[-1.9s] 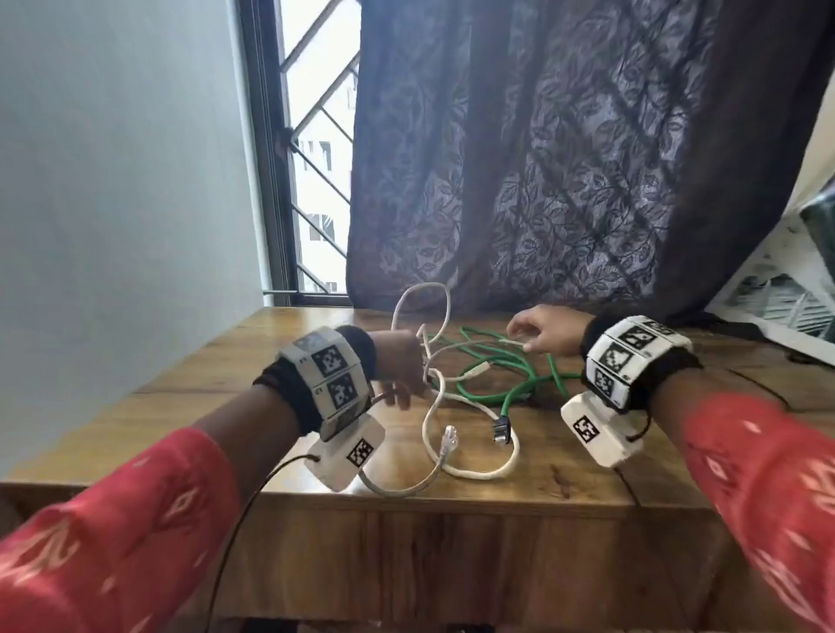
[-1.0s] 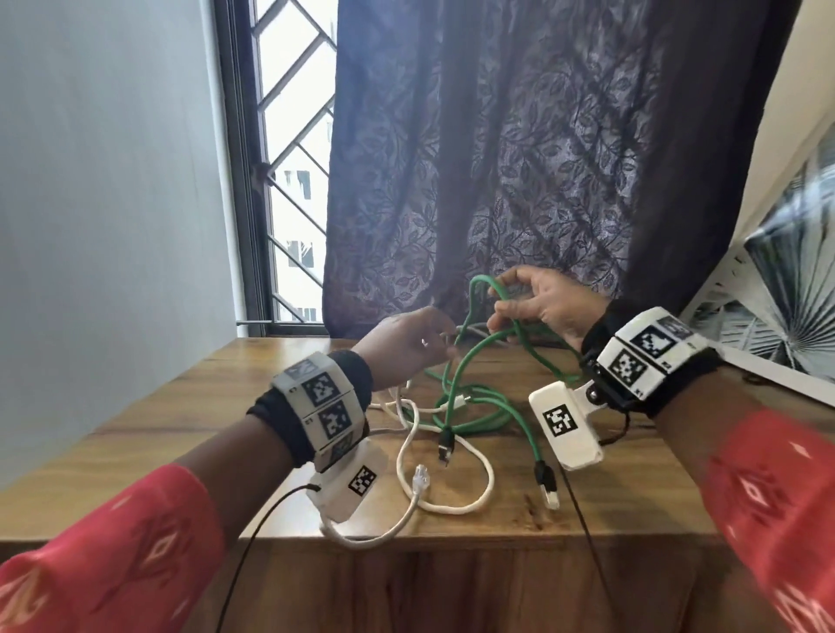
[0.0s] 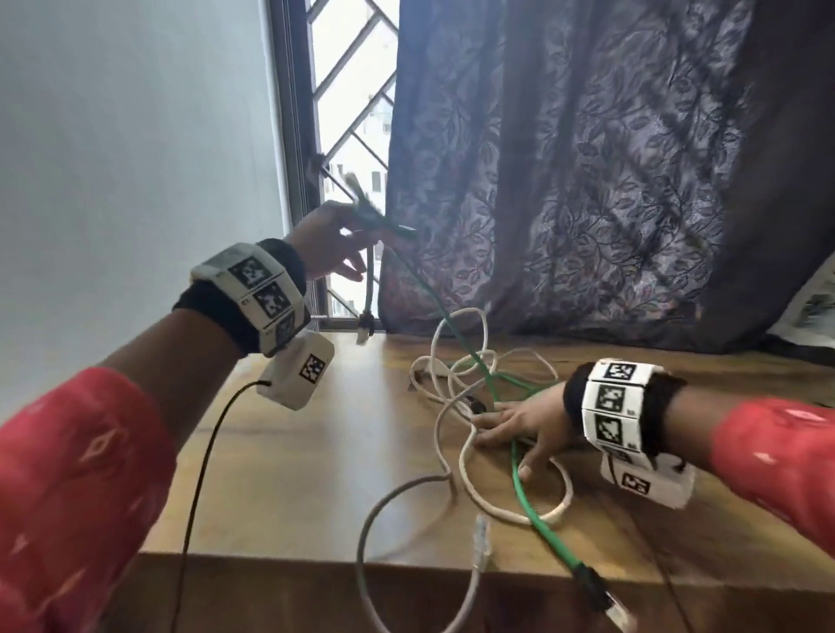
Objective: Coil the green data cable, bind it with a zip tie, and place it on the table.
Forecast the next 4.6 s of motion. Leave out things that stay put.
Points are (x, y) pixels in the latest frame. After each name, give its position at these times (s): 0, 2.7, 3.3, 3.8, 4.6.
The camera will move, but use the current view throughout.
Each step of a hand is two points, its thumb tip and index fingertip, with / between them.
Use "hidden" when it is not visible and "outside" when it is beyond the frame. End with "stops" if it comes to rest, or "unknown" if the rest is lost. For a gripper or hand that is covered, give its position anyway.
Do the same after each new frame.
long green data cable: (437, 307) (351, 278) (479, 390) (470, 433) (502, 524)
white cable: (472, 411) (500, 376) stops
left hand: (380, 233)/(396, 236) (390, 204)/(394, 232) (439, 457)/(408, 469) (467, 389)/(456, 399) (456, 504)/(473, 510)
right hand: (517, 472)/(470, 429) (463, 252)/(440, 285) (556, 353)/(541, 365) (541, 409)/(517, 461) (622, 331)/(623, 331)

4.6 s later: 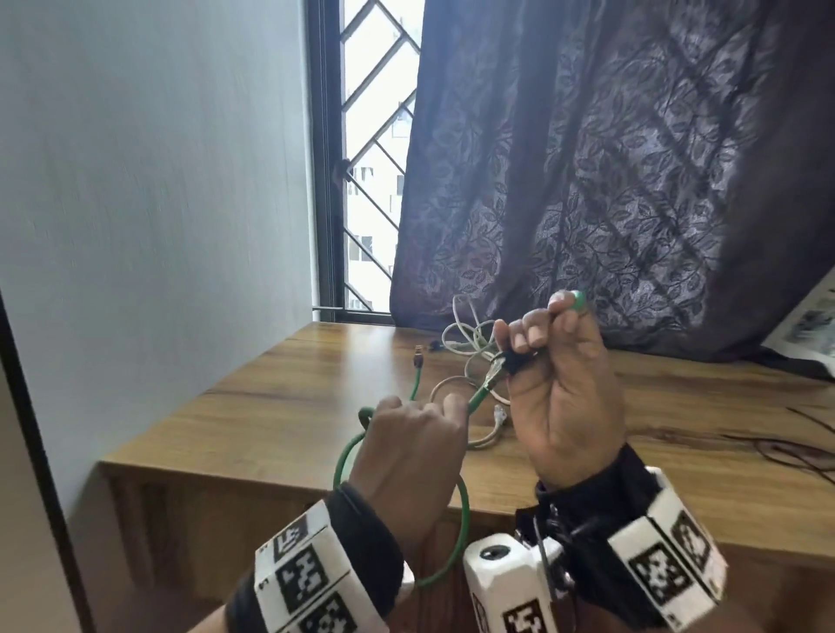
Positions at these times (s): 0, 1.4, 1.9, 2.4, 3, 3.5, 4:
long green data cable: (459, 450) (419, 408) (486, 412) (452, 478) (422, 530) (401, 460) (492, 437)
left hand: (430, 442)/(443, 449) (359, 402)/(402, 401) (424, 475)/(446, 464) (404, 490)/(416, 485) (417, 469)/(389, 470) (365, 468)/(362, 448) (432, 480)/(448, 452)
right hand: (559, 310)/(555, 308) (479, 450)/(502, 507) (540, 364)/(536, 373) (465, 388)/(457, 390) (415, 465)/(446, 477) (458, 472)/(523, 486) (515, 376)/(516, 404)

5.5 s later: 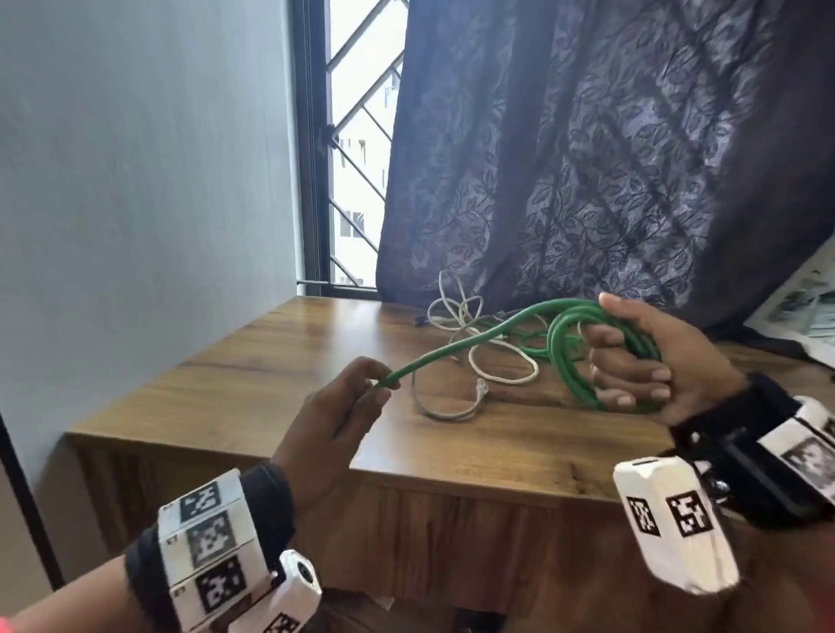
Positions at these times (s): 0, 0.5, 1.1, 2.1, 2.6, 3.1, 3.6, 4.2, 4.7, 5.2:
long green data cable: (574, 346) (546, 307) (494, 330) (510, 350) (537, 384) (559, 394) (549, 403) (569, 435) (593, 424) (604, 412)
left hand: (392, 393)/(397, 392) (481, 386)/(493, 360) (501, 291)/(483, 299) (478, 329)/(486, 317) (525, 349)/(541, 361) (539, 381)/(540, 364) (532, 371)/(542, 386) (559, 381)/(568, 414) (586, 378)/(581, 409) (594, 362)/(598, 399)
right hand: (581, 283)/(586, 340) (584, 245)/(553, 273) (471, 297)/(465, 349) (502, 269)/(499, 340) (533, 305)/(538, 344) (548, 334)/(571, 353) (540, 339)/(562, 363) (543, 352)/(559, 372) (744, 420)/(745, 423) (787, 437)/(778, 427)

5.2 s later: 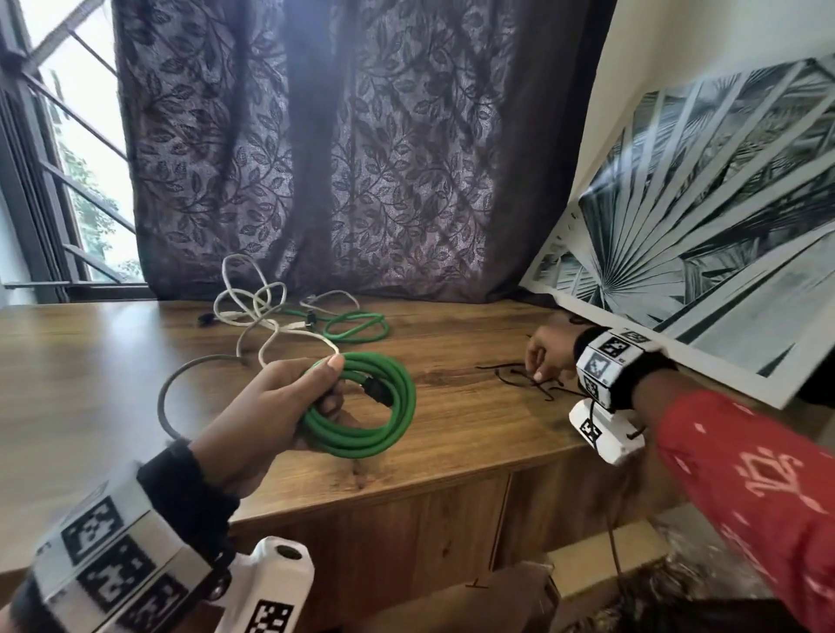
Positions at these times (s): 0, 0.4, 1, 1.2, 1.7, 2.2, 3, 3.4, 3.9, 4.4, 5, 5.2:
long green data cable: (359, 405) (353, 405) (336, 411) (335, 410) (325, 410) (307, 404) (318, 407) (323, 417) (318, 412) (325, 419) (308, 428) (304, 432)
black zip tie: (528, 378) (520, 377) (503, 322) (475, 304) (432, 326) (353, 369) (306, 469) (303, 473) (298, 480) (320, 475) (286, 450) (258, 447)
black zip tie: (506, 372) (506, 372) (493, 346) (487, 343) (446, 373) stops
left hand: (347, 350)/(350, 392) (343, 352)/(347, 390) (325, 364)/(322, 401) (323, 364)/(320, 401) (310, 366)/(305, 404) (287, 365)/(304, 388) (311, 424)/(310, 419) (323, 436)/(300, 406) (312, 419)/(298, 414) (323, 428)/(303, 419) (295, 407)/(278, 407) (286, 400)/(271, 409)
right hand: (535, 379)/(531, 370) (524, 383)/(537, 378) (487, 317)/(480, 304) (474, 306)/(473, 303) (454, 293)/(456, 292) (382, 379)/(378, 380) (313, 421)/(309, 433) (309, 438)/(305, 447) (303, 442)/(296, 442) (313, 433)/(309, 448) (336, 480)/(328, 481) (309, 494)/(314, 458)

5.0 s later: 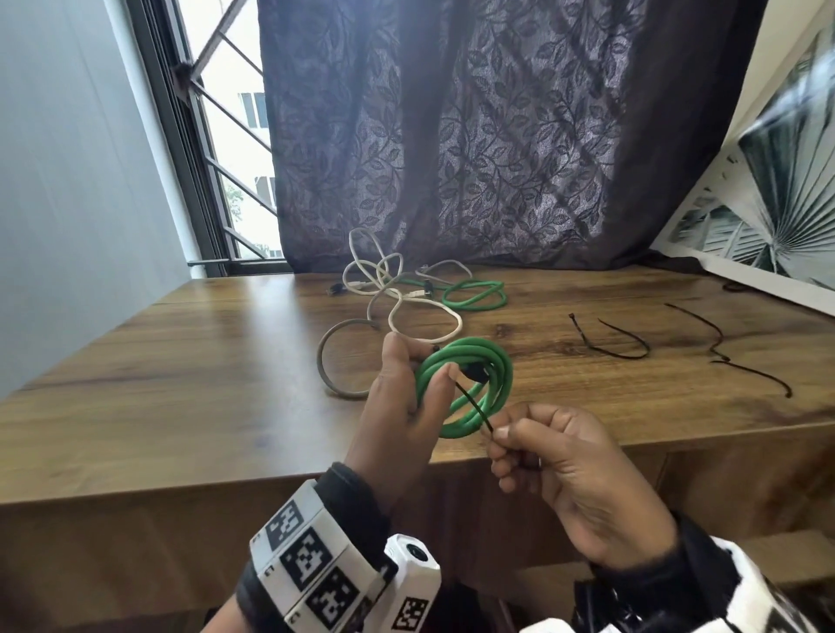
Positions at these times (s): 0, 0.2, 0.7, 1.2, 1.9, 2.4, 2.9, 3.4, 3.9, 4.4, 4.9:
long green data cable: (466, 386) (462, 390) (475, 410) (473, 407) (481, 411) (481, 415) (477, 412) (477, 411) (465, 412) (459, 402) (453, 407)
black zip tie: (472, 402) (469, 394) (486, 384) (485, 389) (494, 395) (496, 399) (493, 398) (493, 398) (471, 402) (448, 403) (445, 402)
left hand: (450, 366)/(439, 365) (443, 359)/(431, 366) (478, 388)/(468, 382) (477, 383)/(470, 366) (486, 382)/(481, 369) (489, 387)/(483, 371) (490, 394)/(485, 377) (490, 397)/(481, 380) (472, 384)/(463, 375) (453, 355)/(443, 354) (451, 362)/(441, 363)
right hand: (492, 438)/(489, 438) (505, 444)/(488, 413) (493, 400)/(485, 391) (483, 385)/(484, 376) (492, 381)/(497, 383) (495, 388)/(499, 392) (490, 390)/(496, 398) (488, 387)/(494, 396) (513, 369)/(512, 366) (451, 428)/(448, 421) (464, 435)/(451, 407)

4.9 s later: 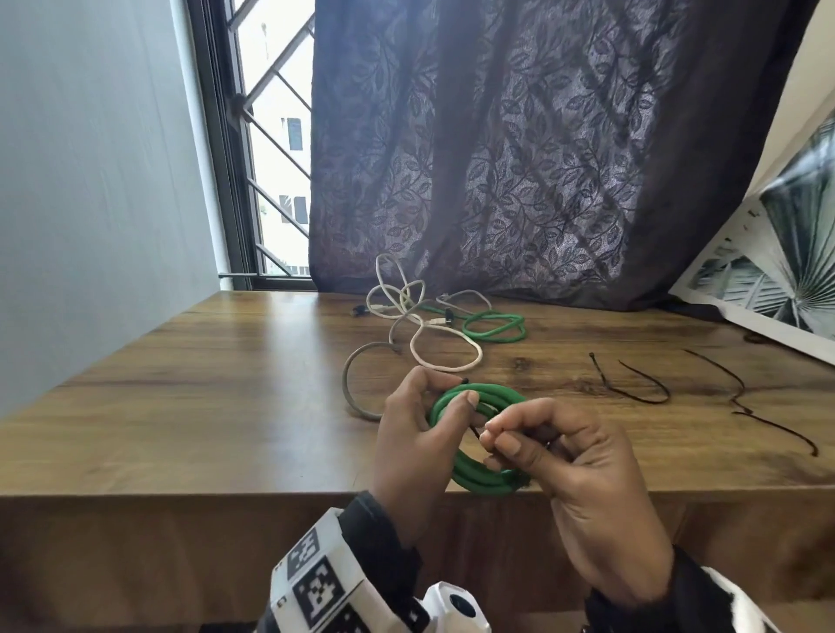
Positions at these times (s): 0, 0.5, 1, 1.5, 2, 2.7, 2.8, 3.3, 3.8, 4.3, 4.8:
long green data cable: (480, 437) (485, 433) (490, 435) (492, 427) (504, 432) (505, 429) (505, 429) (504, 428) (513, 425) (508, 434) (501, 446)
black zip tie: (476, 432) (490, 424) (498, 408) (509, 421) (515, 424) (519, 425) (519, 426) (523, 431) (523, 433) (522, 430) (494, 409)
left hand: (481, 392)/(470, 393) (485, 392)/(471, 386) (494, 405)/(483, 383) (504, 410)/(500, 397) (508, 417)/(508, 391) (508, 427)/(512, 400) (509, 428)/(513, 401) (515, 438)/(521, 409) (518, 435)/(522, 418) (520, 446)/(515, 424) (514, 448)/(508, 414)
right hand: (503, 465)/(485, 437) (510, 421)/(499, 410) (509, 411)/(500, 402) (517, 421)/(511, 407) (520, 424)/(550, 379) (529, 420)/(557, 379) (529, 420)/(558, 378) (528, 429)/(557, 386) (513, 425)/(548, 399) (512, 421)/(508, 424) (506, 408)/(496, 416)

